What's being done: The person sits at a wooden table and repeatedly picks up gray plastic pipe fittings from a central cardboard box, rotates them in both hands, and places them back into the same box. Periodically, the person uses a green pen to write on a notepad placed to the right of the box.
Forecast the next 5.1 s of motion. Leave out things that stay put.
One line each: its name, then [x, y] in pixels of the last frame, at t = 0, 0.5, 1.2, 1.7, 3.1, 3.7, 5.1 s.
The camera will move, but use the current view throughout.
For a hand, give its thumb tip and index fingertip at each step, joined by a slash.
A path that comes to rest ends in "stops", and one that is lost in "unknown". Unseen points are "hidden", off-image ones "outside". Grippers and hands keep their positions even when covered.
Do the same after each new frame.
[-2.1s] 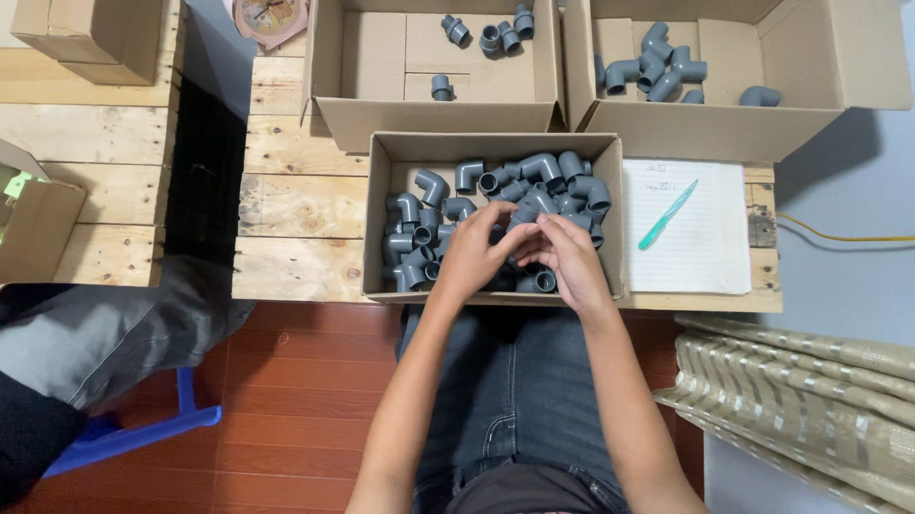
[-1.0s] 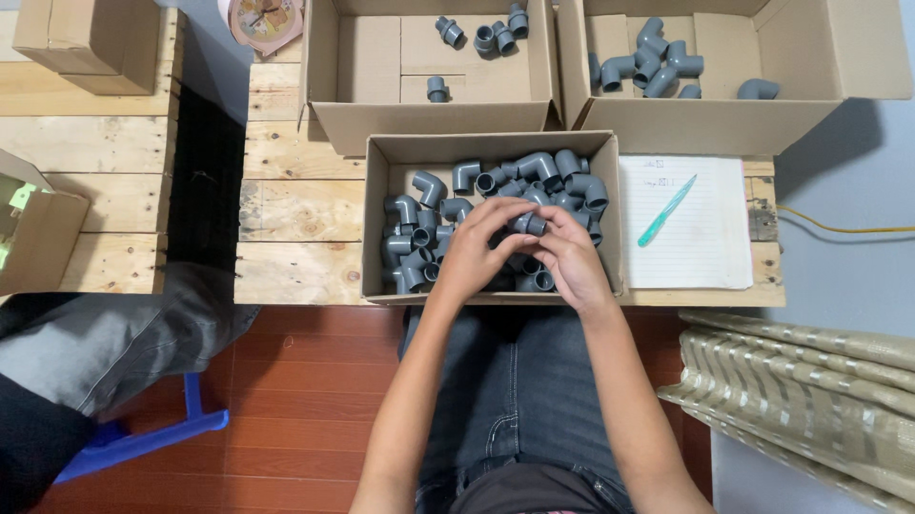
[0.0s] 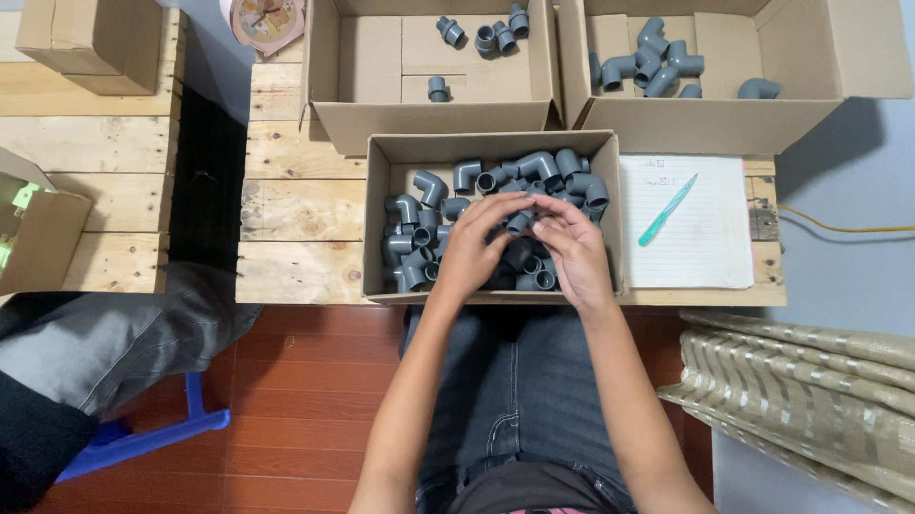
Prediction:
left hand: [520, 232]/[535, 202] [525, 228]/[529, 190] [521, 220]/[518, 204] [524, 219]/[516, 204] [538, 240]/[539, 205] [521, 235]/[533, 210] [519, 235]/[524, 206]
right hand: [534, 229]/[536, 197] [536, 220]/[539, 197] [537, 218]/[530, 214] [537, 213]/[521, 225] [539, 237]/[529, 208] stops

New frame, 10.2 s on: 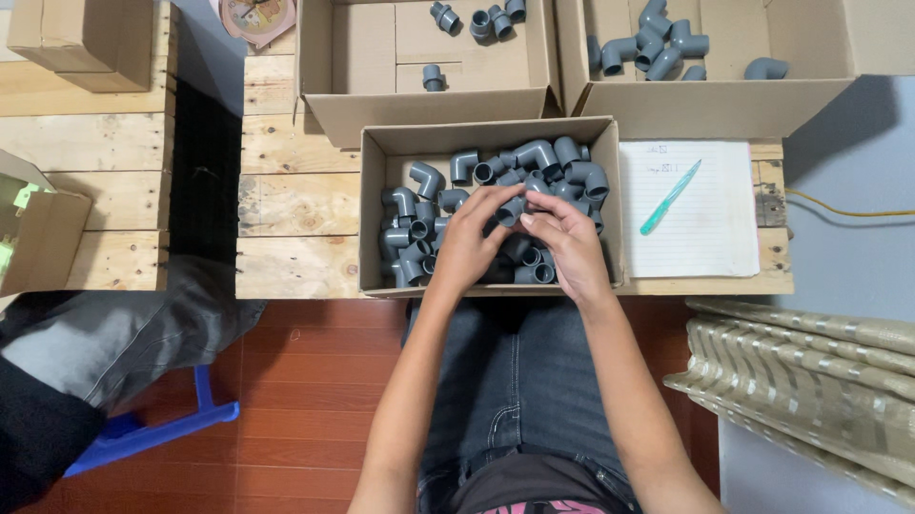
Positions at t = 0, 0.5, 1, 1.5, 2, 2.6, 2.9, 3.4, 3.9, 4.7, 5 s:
right hand: [523, 221]/[527, 195] [527, 212]/[527, 197] [532, 206]/[531, 190] stops

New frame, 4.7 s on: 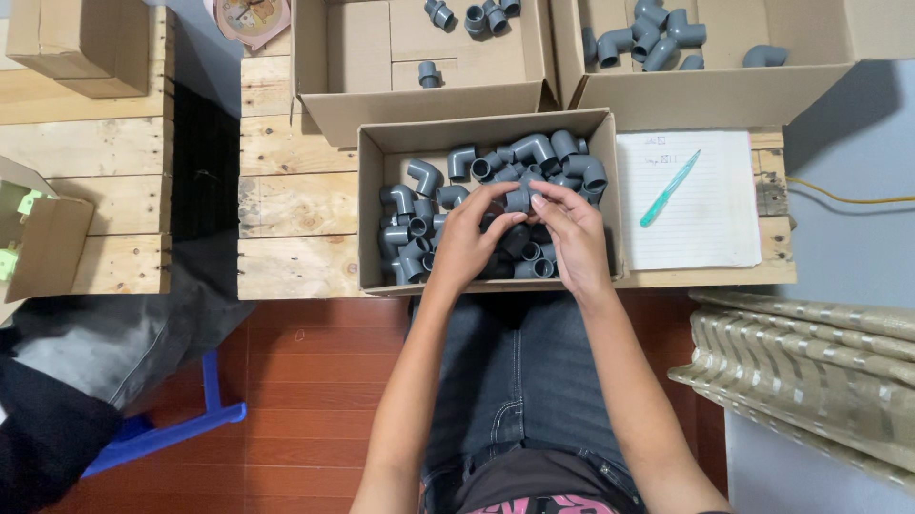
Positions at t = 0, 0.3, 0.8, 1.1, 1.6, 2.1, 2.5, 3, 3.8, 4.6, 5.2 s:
gray straight threaded pipe adapter: [520, 200] [514, 193] [482, 85] [516, 38] stops
green pen: [669, 188] [669, 188] [669, 188] [669, 188] [669, 191] [754, 139] [724, 144] [709, 149] [676, 202] stops
gray pipe elbow fitting: [533, 146] [533, 146] [533, 146] [533, 146] [533, 146] [533, 146] [533, 146] [533, 146] [533, 146] [493, 175] [457, 201]
left hand: [522, 216]/[518, 183] [520, 209]/[509, 181] [489, 92]/[483, 94] [501, 123]/[487, 103] [597, 285]/[616, 259] [655, 294]/[674, 260] [649, 288]/[673, 260] [649, 288]/[671, 260] [621, 354]/[638, 324] [525, 164]/[542, 140] [490, 236]/[493, 205]
right hand: [535, 200]/[534, 182] [536, 199]/[534, 181] [539, 199]/[536, 187] [539, 200]/[536, 187] [679, 167]/[689, 154] [728, 155]/[722, 141] [687, 130]/[692, 137] [678, 136]/[680, 145] [699, 179]/[685, 164] [704, 179]/[696, 161] [646, 167]/[650, 145]

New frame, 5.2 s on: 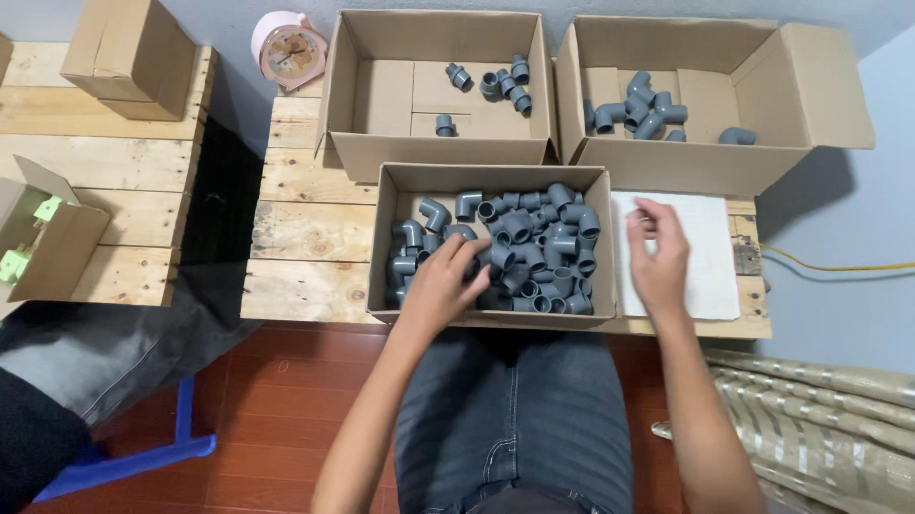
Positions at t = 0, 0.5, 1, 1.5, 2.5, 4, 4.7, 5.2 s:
gray pipe elbow fitting: [460, 236] [521, 251] stops
left hand: [488, 269]/[493, 242] [523, 266]/[518, 239] [513, 259]/[520, 235] [520, 260]/[523, 232] [516, 261]/[523, 231] [511, 262]/[524, 233] [515, 258]/[514, 230] [513, 261]/[512, 234]
right hand: [631, 218]/[634, 200] [543, 243]/[529, 232] [538, 242]/[533, 229] [540, 241]/[529, 232] [539, 244]/[530, 231] [534, 250]/[528, 232] [526, 258]/[529, 229] [522, 267]/[529, 237]

